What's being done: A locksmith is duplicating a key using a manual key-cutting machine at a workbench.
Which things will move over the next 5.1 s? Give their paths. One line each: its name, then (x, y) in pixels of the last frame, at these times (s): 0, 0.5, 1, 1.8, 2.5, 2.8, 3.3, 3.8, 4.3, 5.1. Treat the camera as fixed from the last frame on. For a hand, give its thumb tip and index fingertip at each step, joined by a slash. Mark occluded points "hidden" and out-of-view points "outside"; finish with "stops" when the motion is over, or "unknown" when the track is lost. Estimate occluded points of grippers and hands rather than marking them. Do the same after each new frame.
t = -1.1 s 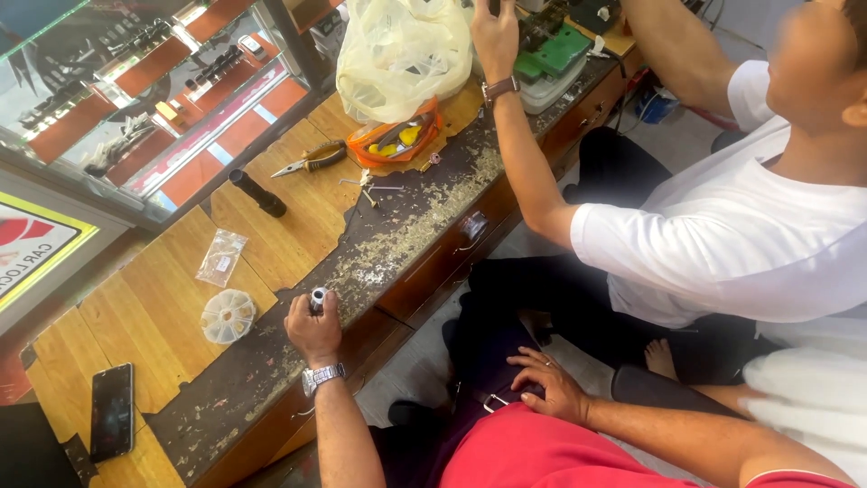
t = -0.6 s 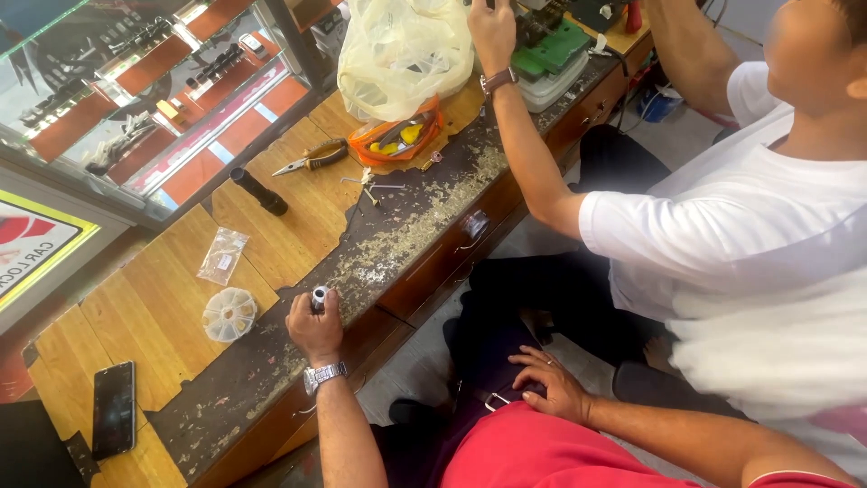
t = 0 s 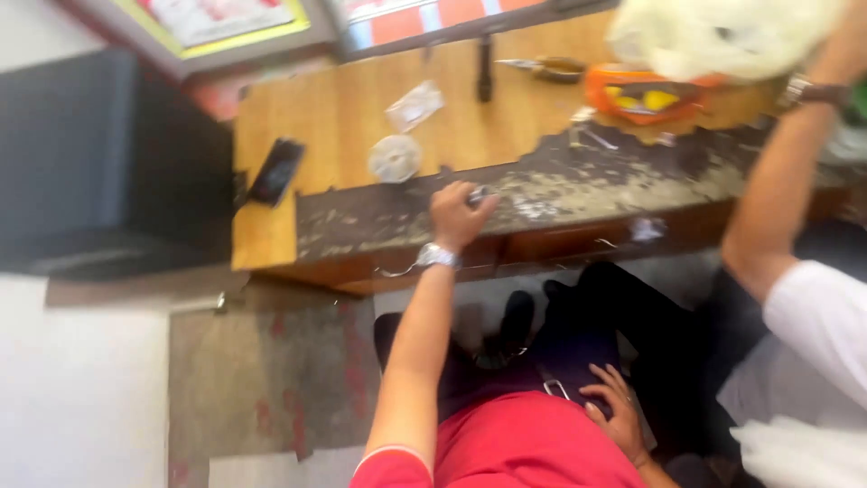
silver metal lock cylinder: (477, 197) (475, 194) (472, 192) (466, 195) (471, 200) (476, 179) stops
left hand: (495, 197)/(481, 196) (495, 193)/(473, 205) (489, 190)/(470, 203) (483, 192)/(466, 201) (492, 200)/(468, 192) (487, 191)/(462, 181) (474, 185)/(470, 176) (474, 184)/(463, 167) (472, 186)/(468, 179) (471, 181)/(468, 171)

